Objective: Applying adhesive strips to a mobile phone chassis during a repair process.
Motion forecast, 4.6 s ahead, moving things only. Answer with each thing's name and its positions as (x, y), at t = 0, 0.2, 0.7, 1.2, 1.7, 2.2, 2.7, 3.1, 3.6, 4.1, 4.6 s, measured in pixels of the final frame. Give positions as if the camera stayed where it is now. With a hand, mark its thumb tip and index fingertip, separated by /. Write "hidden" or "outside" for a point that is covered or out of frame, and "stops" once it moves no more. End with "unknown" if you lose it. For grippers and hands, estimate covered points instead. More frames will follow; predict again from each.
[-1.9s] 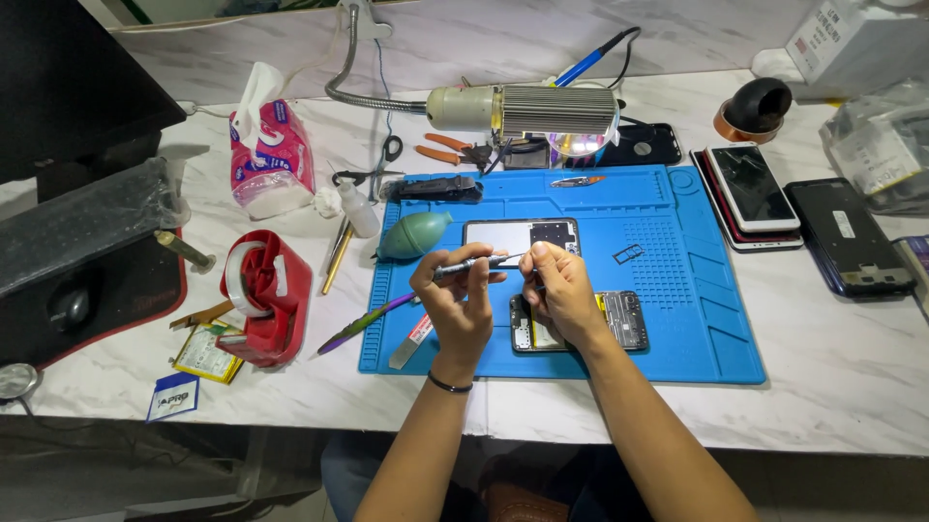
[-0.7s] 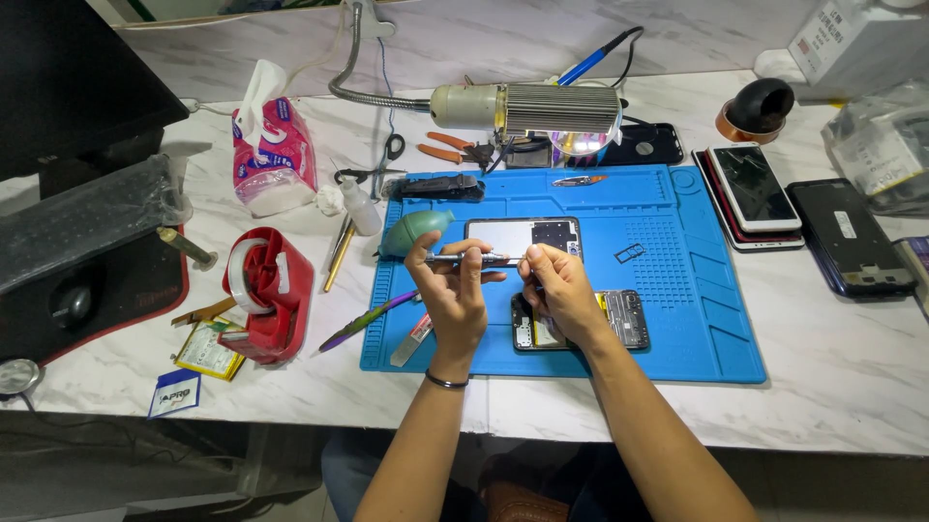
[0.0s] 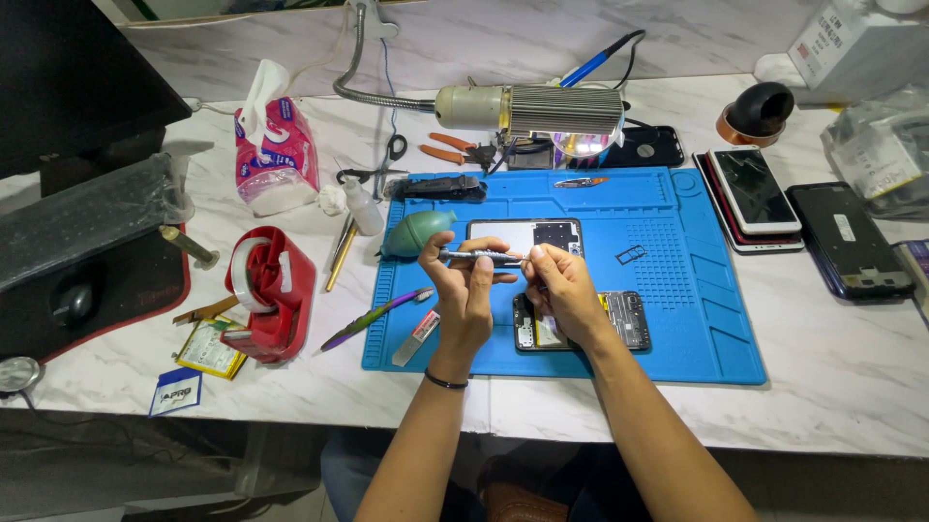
silver and black precision screwdriver: (485, 257) (490, 259) (481, 256) (485, 264) (505, 293) (509, 292) (516, 294) (513, 293) (519, 296) stops
left hand: (480, 259)/(453, 231) (487, 261)/(459, 229) (474, 253)/(438, 230) (498, 264)/(464, 233) (525, 298)/(508, 266) (527, 300)/(514, 265) (530, 301)/(527, 265) (523, 297)/(518, 265) (522, 300)/(530, 268) (550, 306)/(535, 265) (550, 294)/(527, 261)
right hand: (537, 246)/(531, 278) (536, 240)/(526, 276) (562, 244)/(551, 231) (562, 251)/(554, 235) (563, 247)/(553, 236) (562, 246)/(552, 236) (561, 248)/(552, 236) stops

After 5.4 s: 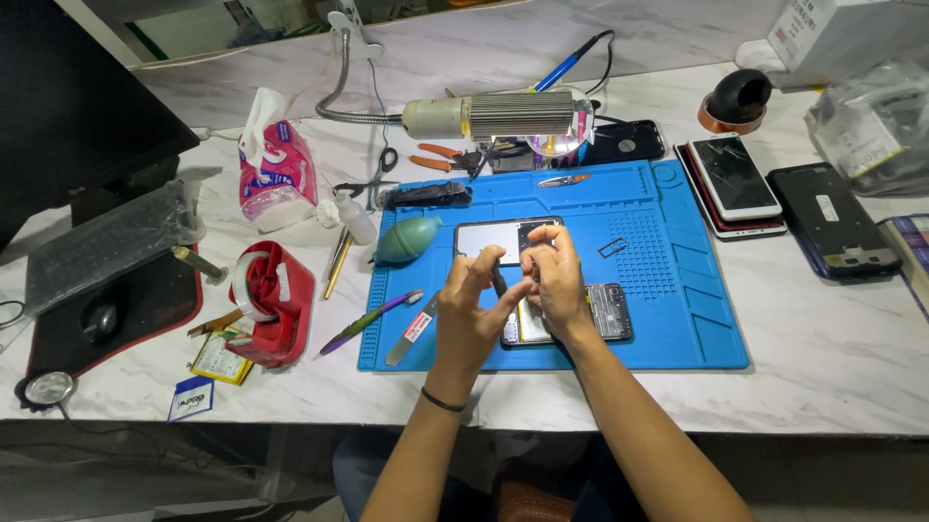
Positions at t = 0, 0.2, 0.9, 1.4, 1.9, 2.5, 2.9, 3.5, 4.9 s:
silver and black precision screwdriver: (499, 286) (503, 284) (517, 280) (501, 283) (503, 288) (496, 287) (471, 249) (481, 248) (455, 252)
left hand: (526, 284)/(501, 250) (528, 297)/(540, 272) (522, 286)/(523, 255) (513, 286)/(505, 255) (521, 291)/(506, 258) (506, 296)/(502, 258) (466, 254)/(441, 215) (478, 251)/(468, 224) (445, 259)/(414, 236)
right hand: (535, 251)/(531, 236) (533, 252)/(528, 236) (534, 253)/(530, 236) (533, 252)/(529, 235) (534, 254)/(530, 236) (533, 256)/(528, 236) (534, 252)/(532, 232) (542, 245)/(542, 227) (526, 234)/(520, 268)

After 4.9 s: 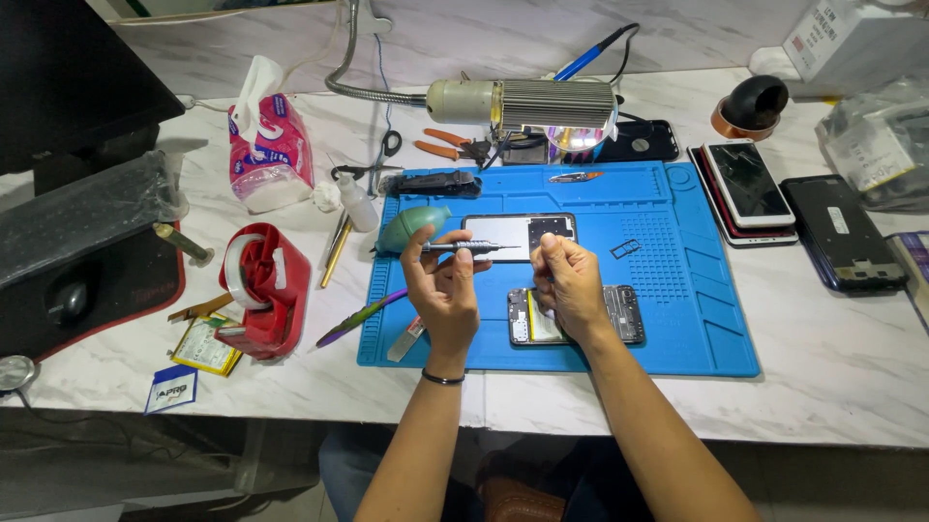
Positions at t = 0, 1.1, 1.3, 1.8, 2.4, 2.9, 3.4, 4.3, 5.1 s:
left hand: (459, 253)/(428, 228) (473, 254)/(443, 227) (473, 255)/(445, 226) (475, 255)/(445, 217) (480, 254)/(445, 217) (458, 248)/(418, 218) (463, 252)/(424, 220) (457, 249)/(415, 219) (475, 256)/(437, 221)

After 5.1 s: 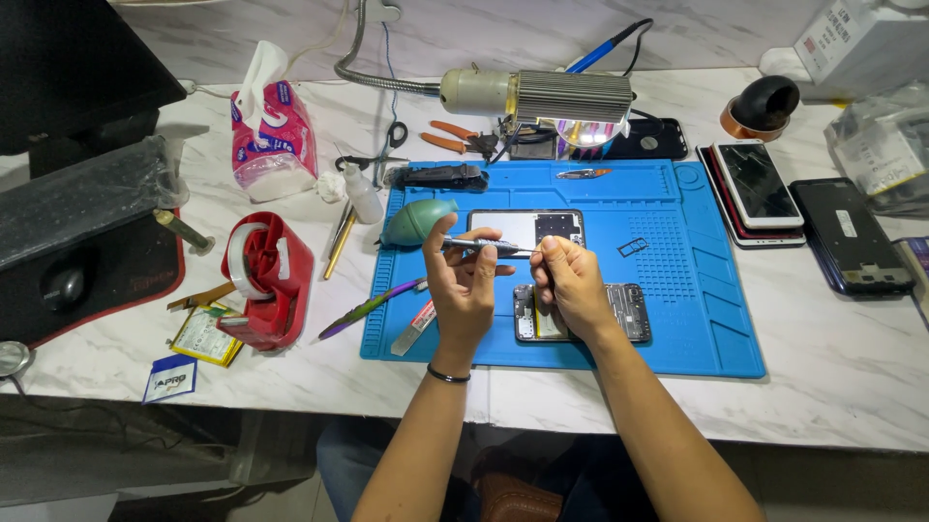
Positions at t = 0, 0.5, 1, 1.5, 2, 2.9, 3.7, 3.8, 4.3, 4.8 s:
silver and black precision screwdriver: (491, 245) (494, 248) (495, 248) (497, 248) (486, 246) (505, 271) (506, 273) (507, 273) (461, 262) (496, 267)
left hand: (485, 250)/(447, 214) (492, 252)/(462, 223) (495, 252)/(464, 223) (495, 252)/(464, 219) (475, 246)/(433, 212) (518, 278)/(505, 243) (521, 281)/(508, 243) (522, 281)/(509, 244) (459, 258)/(419, 231) (509, 275)/(489, 240)
right hand: (547, 234)/(533, 264) (547, 234)/(531, 260) (543, 235)/(532, 262) (538, 242)/(529, 271) (594, 223)/(551, 224) (596, 223)/(558, 220) (594, 222)/(558, 220) (596, 222)/(559, 220) (645, 232)/(601, 227) (565, 248)/(560, 224)

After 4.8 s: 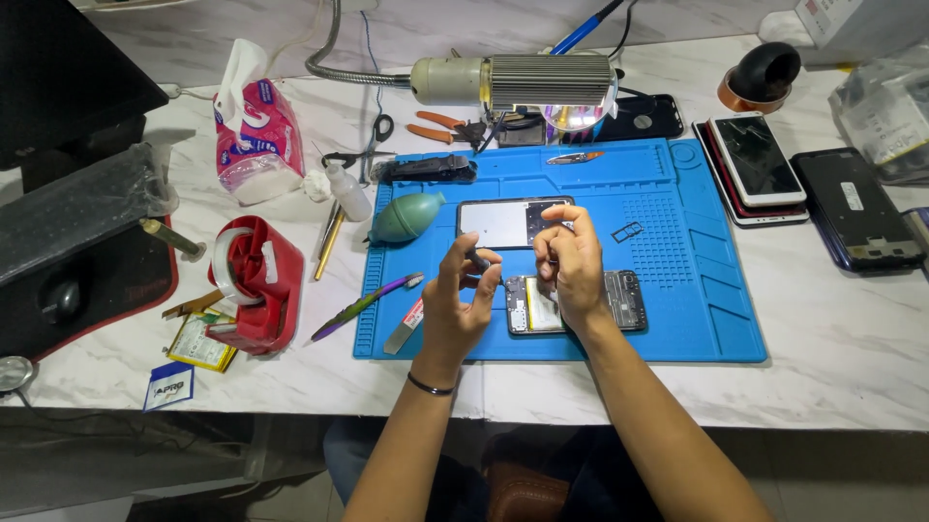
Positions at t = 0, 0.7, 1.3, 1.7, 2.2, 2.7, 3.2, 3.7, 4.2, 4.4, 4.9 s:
silver and black precision screwdriver: (480, 262) (489, 266) (489, 265) (493, 267) (512, 280) (508, 278) (504, 270) (498, 271) (498, 268) (505, 272) (498, 270)
left hand: (495, 269)/(471, 235) (505, 273)/(488, 236) (506, 273)/(491, 237) (506, 274)/(493, 237) (526, 286)/(519, 250) (524, 284)/(514, 245) (516, 279)/(508, 241) (502, 282)/(501, 239) (500, 278)/(505, 242) (511, 280)/(515, 244) (503, 278)/(507, 242)
right hand: (553, 239)/(546, 214) (564, 229)/(555, 209) (564, 227)/(555, 208) (564, 229)/(555, 210) (597, 232)/(591, 223) (583, 241)/(575, 235) (553, 242)/(542, 231) (503, 277)/(480, 262) (493, 280)/(487, 266) (494, 279)/(495, 259) (491, 278)/(488, 265)

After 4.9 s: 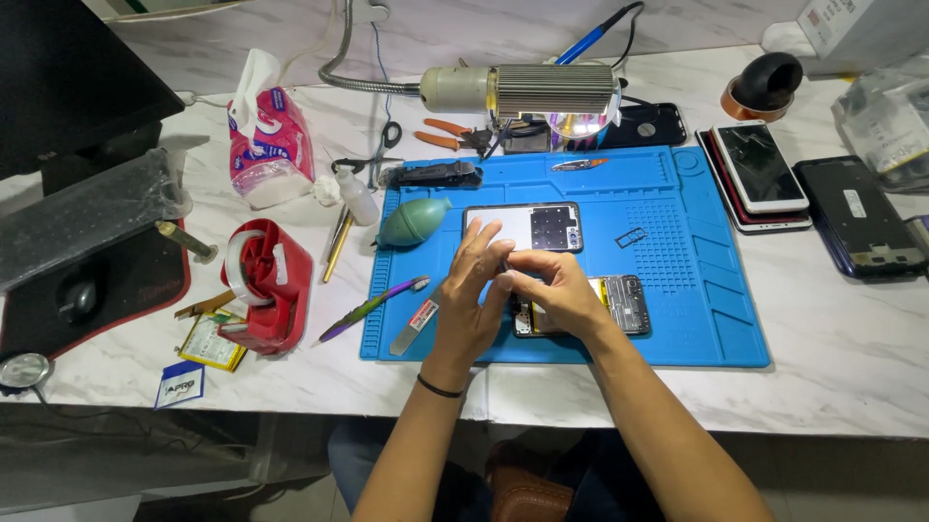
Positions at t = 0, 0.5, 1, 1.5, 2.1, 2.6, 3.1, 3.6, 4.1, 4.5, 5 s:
silver and black precision screwdriver: (505, 270) (505, 269) (513, 273) (516, 272) (515, 270) (509, 268) (519, 272) (508, 271) (449, 250) (457, 227) (469, 230)
left hand: (510, 277)/(515, 242) (511, 278)/(513, 244) (518, 280)/(522, 246) (519, 280)/(524, 246) (522, 276)/(524, 244) (523, 273)/(510, 238) (535, 278)/(536, 241) (517, 280)/(514, 245) (463, 256)/(428, 228) (464, 230)/(444, 203) (473, 233)/(460, 207)
right hand: (498, 279)/(495, 266) (502, 279)/(505, 264) (501, 282)/(511, 263) (502, 281)/(510, 261) (503, 278)/(514, 269) (548, 244)/(543, 225) (551, 240)/(548, 221) stops

